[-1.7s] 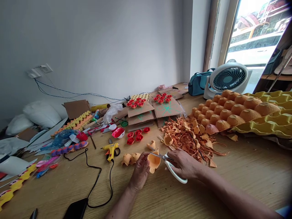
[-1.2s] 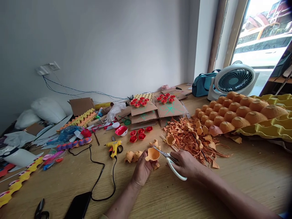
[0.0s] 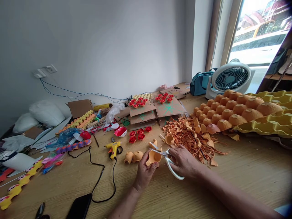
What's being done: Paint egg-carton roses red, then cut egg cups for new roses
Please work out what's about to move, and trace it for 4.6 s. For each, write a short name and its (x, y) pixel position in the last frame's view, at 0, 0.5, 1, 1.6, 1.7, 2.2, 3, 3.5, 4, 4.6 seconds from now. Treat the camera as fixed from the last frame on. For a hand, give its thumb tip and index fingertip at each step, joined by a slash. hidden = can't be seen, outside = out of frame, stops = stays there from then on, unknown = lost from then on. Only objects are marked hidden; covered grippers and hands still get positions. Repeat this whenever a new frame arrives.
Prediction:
orange egg-carton cup: (154, 158) (152, 154) (154, 155) (152, 154) (151, 153) (153, 154) (152, 153) (151, 153) (150, 150) (148, 150)
left hand: (158, 161)/(154, 151) (152, 157)/(149, 149) (155, 159)/(151, 150) (151, 156)/(148, 149) (150, 155)/(148, 149) (151, 156)/(150, 150) (146, 153)/(146, 150) (145, 152)/(146, 151) (149, 154)/(146, 147) (143, 152)/(145, 147)

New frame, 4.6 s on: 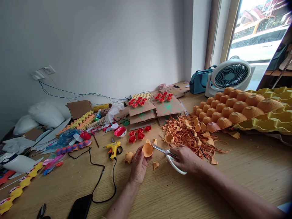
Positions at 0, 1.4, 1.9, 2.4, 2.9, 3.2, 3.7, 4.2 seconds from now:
orange egg-carton cup: (147, 150) (152, 156) (155, 155) (155, 156) (150, 152) (152, 155) (153, 156) (150, 154)
left hand: (143, 151)/(144, 147) (147, 155)/(150, 150) (154, 159)/(152, 152) (153, 159)/(152, 151) (145, 152)/(145, 149) (147, 154)/(148, 152) (149, 155)/(149, 152) (145, 152)/(148, 149)

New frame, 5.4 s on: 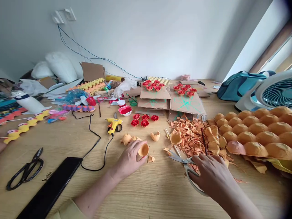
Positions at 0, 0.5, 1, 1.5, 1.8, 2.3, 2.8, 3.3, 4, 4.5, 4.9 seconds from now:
white-handled scissors: (186, 165) (183, 158) (197, 148) (201, 156) (195, 150) (188, 145) (183, 149) (183, 150) (183, 150) (184, 151) (186, 152)
orange egg-carton cup: (176, 139) (176, 139) (176, 139) (176, 139) (176, 139) (169, 130) (164, 120) (165, 122) (169, 126) (177, 134) (178, 136)
left hand: (144, 155)/(148, 143) (144, 158)/(148, 146) (146, 157)/(148, 145) (148, 155)/(152, 152) (159, 151)/(166, 145) (170, 133)/(172, 123) (165, 128)/(166, 113) (159, 117)/(169, 123) (173, 134)/(169, 119) (181, 146)/(176, 127) (183, 148)/(177, 129)
right hand: (190, 168)/(193, 166) (184, 161)/(191, 165) (198, 151)/(203, 153) (203, 158)/(207, 163) (197, 153)/(202, 160) (189, 149)/(190, 151) (175, 153)/(179, 154) (175, 152)/(179, 157) (176, 152)/(180, 156) (177, 150)/(178, 153) (178, 151)/(180, 155)

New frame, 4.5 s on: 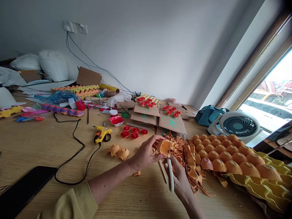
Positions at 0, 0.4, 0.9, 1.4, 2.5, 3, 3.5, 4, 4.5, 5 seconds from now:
left hand: (168, 157)/(165, 141) (170, 159)/(166, 142) (169, 157)/(164, 141) (171, 161)/(165, 144) (172, 164)/(166, 148) (171, 159)/(164, 144) (171, 157)/(165, 142) (169, 152)/(164, 141) (169, 155)/(165, 143) (169, 154)/(166, 141)
right hand: (164, 163)/(165, 166) (164, 163)/(166, 168) (165, 164)/(169, 173) (164, 163)/(165, 172) (165, 163)/(166, 173) (164, 165)/(164, 170) (166, 164)/(165, 170) (166, 164)/(164, 169) (167, 166)/(166, 171) (167, 163)/(166, 172)

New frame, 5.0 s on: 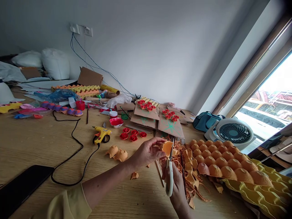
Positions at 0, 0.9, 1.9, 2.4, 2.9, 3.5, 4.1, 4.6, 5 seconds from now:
orange egg-carton cup: (168, 148) (162, 145) (159, 141) (161, 146) (162, 149) (162, 149) (162, 147) (161, 150) (161, 150)
left hand: (169, 157)/(166, 145) (163, 143)/(163, 148) (165, 151)/(160, 137) (165, 155)/(163, 142) (166, 160)/(165, 147) (166, 161)/(165, 146) (164, 157)/(162, 143) (164, 160)/(164, 148) (162, 160)/(163, 148)
right hand: (166, 167)/(164, 175) (166, 171)/(160, 174) (164, 168)/(159, 173) (161, 168)/(160, 165) (163, 167)/(164, 162) (164, 169)/(164, 166) (164, 170)/(167, 177) (165, 170)/(165, 170) (165, 170)/(166, 173)

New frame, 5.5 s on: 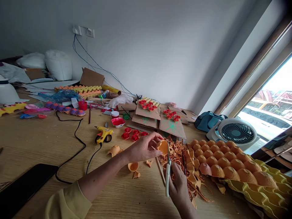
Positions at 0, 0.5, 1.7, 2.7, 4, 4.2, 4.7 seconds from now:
left hand: (162, 154)/(163, 143) (164, 156)/(164, 146) (165, 152)/(164, 144) (165, 147)/(165, 145) (166, 156)/(167, 145) (166, 151)/(165, 142) (161, 141)/(163, 138)

